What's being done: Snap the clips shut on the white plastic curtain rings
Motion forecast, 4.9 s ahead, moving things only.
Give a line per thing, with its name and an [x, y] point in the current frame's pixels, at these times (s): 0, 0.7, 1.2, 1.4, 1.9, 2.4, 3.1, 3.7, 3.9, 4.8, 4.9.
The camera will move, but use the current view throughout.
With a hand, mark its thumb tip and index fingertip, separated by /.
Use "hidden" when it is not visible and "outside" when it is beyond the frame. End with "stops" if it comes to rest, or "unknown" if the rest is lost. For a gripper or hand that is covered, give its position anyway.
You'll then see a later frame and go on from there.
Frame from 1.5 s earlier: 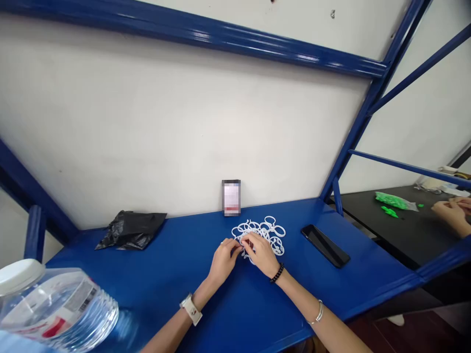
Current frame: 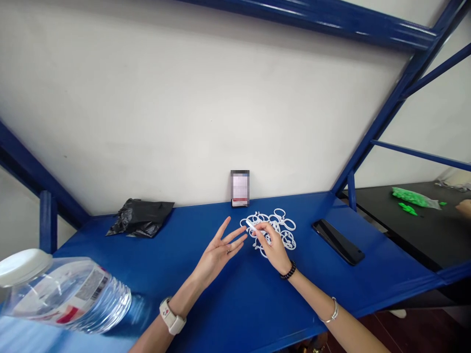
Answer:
white plastic curtain ring: [251, 227] [252, 227] [240, 240] [238, 241] [239, 241] [236, 245] [236, 247] [230, 242] [222, 238] [211, 238] [211, 238]
left hand: [233, 242]/[230, 216] [218, 228]/[233, 217] [243, 248]/[244, 232] [243, 247]/[243, 235] [239, 242]/[244, 235] [244, 249]/[245, 240] [244, 249]/[244, 247] [237, 246]/[232, 237] [228, 240]/[223, 233] [240, 254]/[243, 240] [241, 254]/[243, 240]
right hand: [258, 230]/[255, 233] [259, 232]/[256, 232] [248, 246]/[245, 248] [246, 248]/[243, 250] [250, 237]/[244, 236] [247, 240]/[247, 242] [249, 244]/[251, 247] [253, 234]/[249, 233] [256, 232]/[252, 233] [246, 237]/[241, 230] [246, 239]/[241, 235]

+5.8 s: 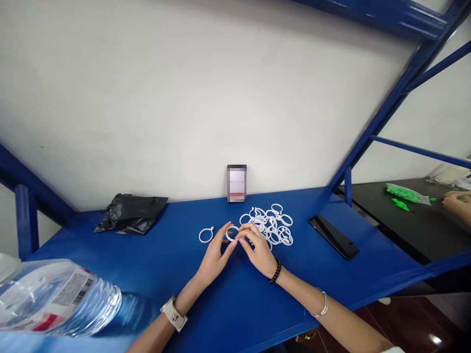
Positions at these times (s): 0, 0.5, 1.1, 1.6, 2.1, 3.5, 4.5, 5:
white plastic curtain ring: [233, 233] [231, 238] [229, 240] [230, 240] [232, 241] [230, 253] [230, 249] [226, 244]
left hand: [235, 241]/[232, 223] [236, 240]/[237, 236] [239, 242]/[234, 236] [235, 239]/[238, 235] [241, 245]/[239, 239] [242, 253]/[231, 263] [236, 244]/[225, 264] [238, 244]/[227, 258]
right hand: [242, 237]/[235, 240] [241, 238]/[236, 233] [240, 235]/[239, 239] [242, 235]/[241, 239] [243, 234]/[241, 235] [240, 239]/[239, 244] [238, 240]/[244, 251] [240, 236]/[238, 249]

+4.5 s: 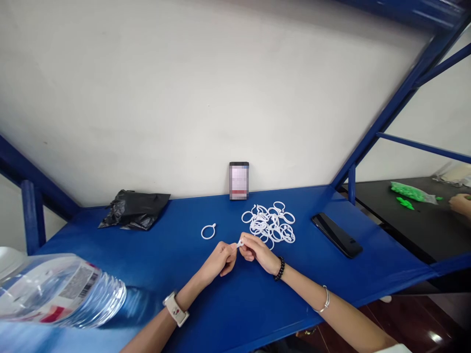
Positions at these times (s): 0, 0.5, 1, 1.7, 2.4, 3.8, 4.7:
white plastic curtain ring: [233, 246] [229, 241] [212, 230] stops
white plastic curtain ring: [247, 217] [247, 217] [248, 217] [246, 224] [238, 239] [236, 230] [243, 237]
left hand: [239, 241]/[227, 261] [240, 241]/[230, 255] [218, 227]/[211, 223] [220, 230]/[214, 220] [236, 238]/[237, 244] [233, 234]/[234, 240] [239, 241]/[240, 245]
right hand: [241, 237]/[246, 248] [243, 233]/[241, 246] [250, 230]/[244, 219] [249, 229]/[246, 231] [241, 237]/[237, 236] [250, 226]/[243, 236] [251, 225]/[250, 236]

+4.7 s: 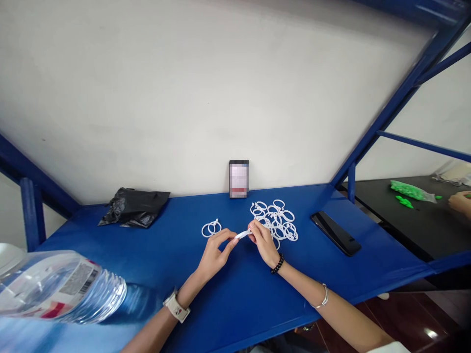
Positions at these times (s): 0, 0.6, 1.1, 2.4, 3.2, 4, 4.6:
white plastic curtain ring: [242, 234] [237, 238] [236, 240] [230, 244] [230, 246] [231, 244] [218, 227]
left hand: [238, 239]/[240, 242] [240, 242]/[239, 232] [242, 242]/[241, 242] [241, 243]/[235, 254] [238, 245]/[234, 264] [243, 243]/[237, 251] [225, 228]/[220, 220]
right hand: [251, 223]/[250, 234] [246, 228]/[248, 240] [245, 231]/[245, 240] [243, 235]/[244, 251] [242, 238]/[246, 253] [242, 232]/[244, 248] [243, 229]/[240, 237]

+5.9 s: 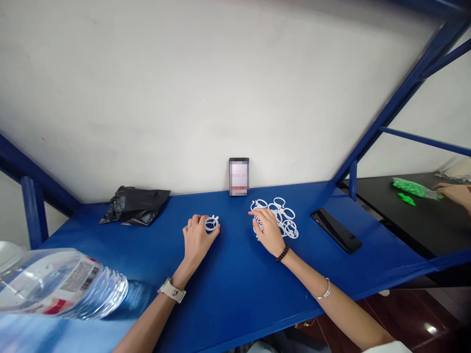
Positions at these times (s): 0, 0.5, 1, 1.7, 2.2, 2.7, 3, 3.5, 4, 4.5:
white plastic curtain ring: hidden hidden [257, 218] [233, 235] [231, 238] [239, 250] [246, 257] [246, 277] [242, 269] [239, 269]
left hand: [216, 224]/[211, 220] [216, 225]/[210, 220] [217, 226]/[211, 218] [239, 241]/[239, 220] [237, 240]/[238, 237] [238, 250]/[239, 253] [243, 260]/[245, 263] [254, 287]/[249, 284] [247, 274]/[247, 273] [248, 272]/[246, 276]
right hand: [255, 219]/[246, 216] [260, 215]/[256, 217] [255, 216]/[252, 219] [237, 238]/[234, 241] [238, 235]/[234, 238] [249, 232]/[250, 243] [253, 259]/[255, 270] [257, 264]/[258, 280] [255, 268]/[254, 281] [252, 270]/[249, 281]

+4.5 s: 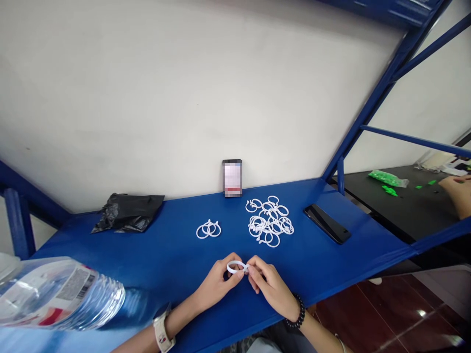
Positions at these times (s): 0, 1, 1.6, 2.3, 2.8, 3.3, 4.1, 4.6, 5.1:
white plastic curtain ring: [235, 267] [237, 267] [235, 254] [232, 234] [230, 233] [231, 231] [228, 234] [221, 224] [214, 223]
left hand: [245, 269]/[243, 273] [239, 264]/[241, 278] [235, 246]/[238, 266] [229, 227]/[234, 244] [230, 228]/[234, 243] [231, 226]/[234, 243] [234, 230]/[232, 241] [227, 226]/[222, 220] [219, 223]/[215, 217]
right hand: [248, 266]/[246, 277] [251, 263]/[248, 276] [246, 250]/[245, 263] [237, 229]/[240, 243] [236, 229]/[239, 243] [238, 225]/[241, 240] [237, 226]/[238, 235] [242, 224]/[237, 227] [257, 209]/[252, 207]

